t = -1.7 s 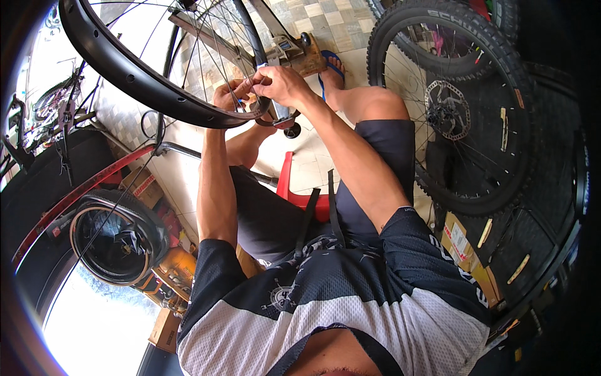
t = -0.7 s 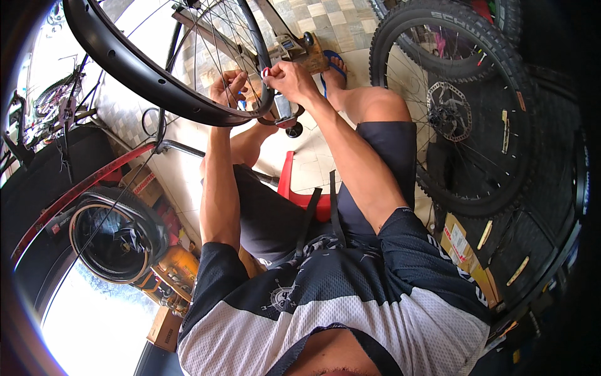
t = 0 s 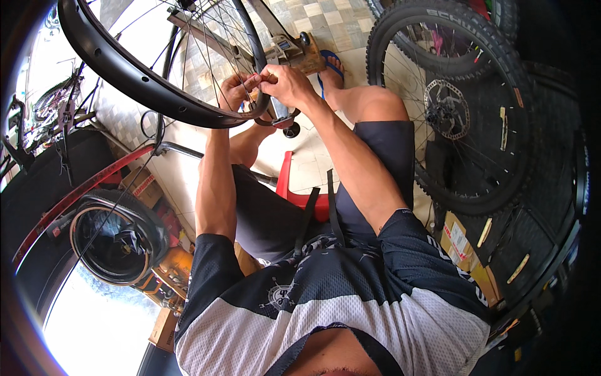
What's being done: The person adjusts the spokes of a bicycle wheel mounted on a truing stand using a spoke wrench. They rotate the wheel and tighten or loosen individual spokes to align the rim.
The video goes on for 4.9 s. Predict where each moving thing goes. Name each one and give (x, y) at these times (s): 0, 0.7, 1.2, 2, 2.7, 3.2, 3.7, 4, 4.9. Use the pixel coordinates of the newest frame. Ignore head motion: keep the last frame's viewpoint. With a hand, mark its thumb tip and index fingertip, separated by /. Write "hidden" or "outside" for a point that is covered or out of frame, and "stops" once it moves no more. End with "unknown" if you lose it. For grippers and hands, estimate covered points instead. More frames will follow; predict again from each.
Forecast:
black tireless spoked bicycle wheel: (169, 45) (171, 27) (187, 20) (182, 16) (180, 14) (187, 18) (189, 19) (188, 18) (180, 14)
small red spoke wrench: (257, 78) (261, 64) (279, 58) (276, 60) stops
left hand: (256, 76)/(254, 83) (200, 77)/(200, 72) (132, 60)/(137, 39) (199, 86)/(205, 74) (237, 90)/(240, 80) (200, 92)/(214, 83) (118, 64)/(131, 37) (115, 59)/(124, 30) (221, 86)/(227, 80)
right hand: (260, 85)/(263, 79) (264, 66)/(270, 68) (283, 65)/(288, 62) (281, 68)/(287, 65) (279, 70)/(286, 68) stops

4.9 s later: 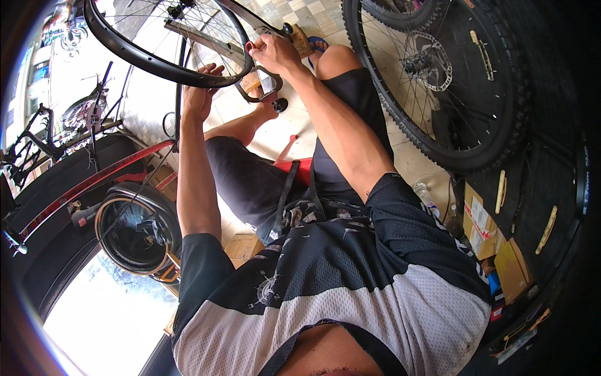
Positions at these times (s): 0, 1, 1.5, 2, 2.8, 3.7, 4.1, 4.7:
black tireless spoked bicycle wheel: (169, 23) (169, 25) (168, 25) (169, 25) (168, 25) (168, 25) (168, 27) (171, 46)
left hand: (207, 70)/(213, 66) (159, 65)/(168, 58) (177, 61)/(184, 58) (155, 63)/(163, 55) (123, 50)/(141, 40) (191, 64)/(205, 66) (184, 63)/(197, 65) (228, 62)/(232, 62)
right hand: (252, 51)/(258, 50) (253, 51)/(259, 51) (254, 51)/(260, 50) (253, 52)/(260, 49) (253, 52)/(260, 50) (254, 51)/(261, 50) (254, 53)/(260, 52) (248, 62)/(255, 62)

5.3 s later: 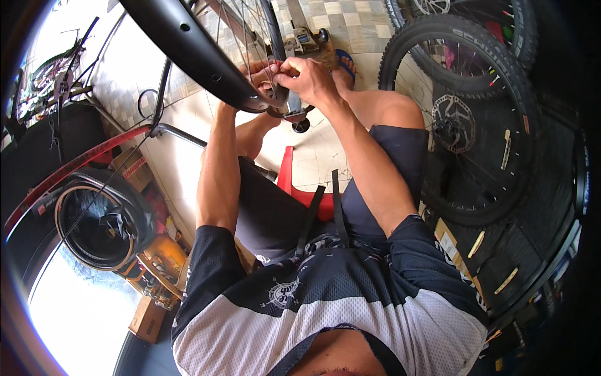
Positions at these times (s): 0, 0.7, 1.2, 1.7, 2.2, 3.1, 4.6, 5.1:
black tireless spoked bicycle wheel: (207, 34) (213, 36) (202, 29) (198, 26) stops
left hand: (274, 66)/(279, 66) (279, 57)/(275, 73) (254, 55)/(262, 64) (261, 63)/(264, 61) (263, 60)/(263, 58) (268, 66)/(260, 83) (276, 65)/(274, 70) (265, 55)/(266, 65)
right hand: (276, 78)/(283, 74) (276, 78)/(281, 53) (275, 74)/(272, 61) (276, 70)/(278, 68) (282, 71)/(276, 67) (276, 79)/(280, 73) (280, 73)/(286, 72) (283, 68)/(288, 65)

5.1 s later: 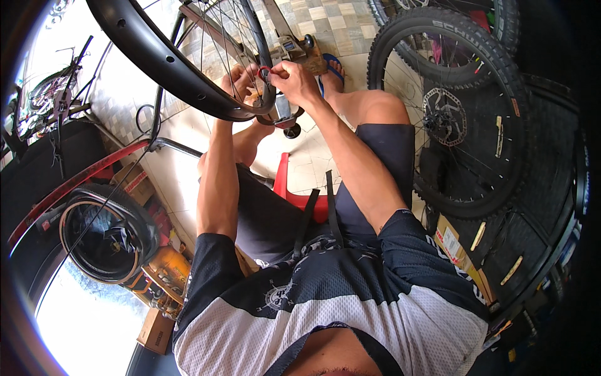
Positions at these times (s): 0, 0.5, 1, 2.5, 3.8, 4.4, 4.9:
black tireless spoked bicycle wheel: (183, 40) (182, 37) (180, 36) (192, 8) (196, 10) (192, 7) (187, 15)
small red spoke wrench: (264, 72) (263, 82) (258, 81) (300, 60) (297, 62) (295, 63) (277, 68)
left hand: (251, 66)/(254, 75) (246, 69)/(249, 71) (253, 75)/(249, 89) (242, 73)/(245, 78) (189, 60)/(201, 59) (242, 73)/(248, 83) (242, 76)/(247, 83)
right hand: (270, 76)/(275, 74) (261, 87)/(268, 86) (261, 86)/(264, 82) (302, 66)/(308, 64) (300, 70)/(305, 65) (298, 71)/(302, 67) (279, 75)/(286, 72)

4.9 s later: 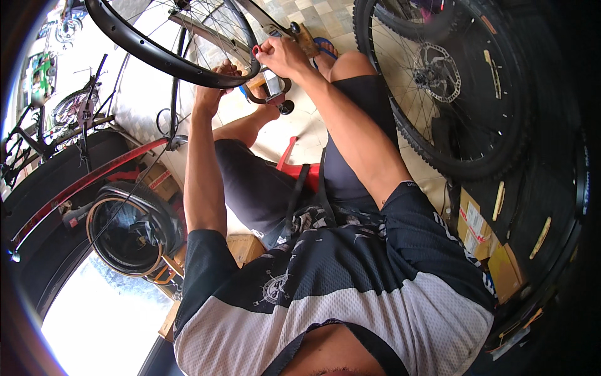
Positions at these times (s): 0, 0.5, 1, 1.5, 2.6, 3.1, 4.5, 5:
black tireless spoked bicycle wheel: (174, 23) (172, 33) (176, 38) (178, 39) (174, 23) (179, 12) stops
left hand: (226, 62)/(235, 69) (236, 64)/(240, 72) (230, 63)/(238, 69) (243, 62)/(244, 60) (212, 62)/(221, 63) (218, 59)/(222, 63) (207, 64)/(229, 68) (137, 64)/(163, 54)
right hand: (258, 56)/(266, 53) (252, 57)/(261, 56) (258, 56)/(266, 54) (252, 66)/(258, 64) (252, 55)/(259, 54) (262, 48)/(268, 49) stops

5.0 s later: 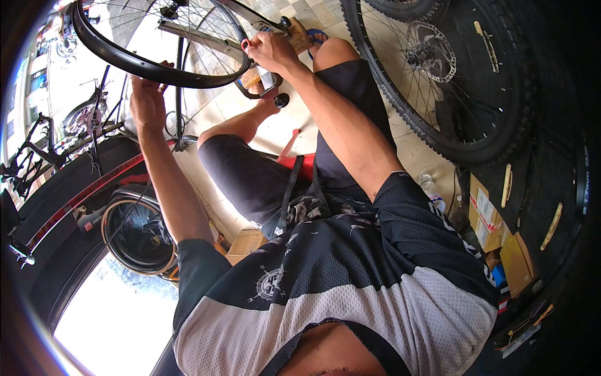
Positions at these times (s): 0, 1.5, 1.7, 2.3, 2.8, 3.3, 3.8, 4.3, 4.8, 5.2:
left hand: (131, 75)/(154, 62) (141, 71)/(163, 62) (103, 72)/(132, 52) (192, 72)/(207, 72) (141, 65)/(163, 58) (153, 68)/(166, 58) (162, 67)/(182, 68) (100, 87)/(128, 64) (182, 67)/(196, 67) (105, 79)/(131, 60)

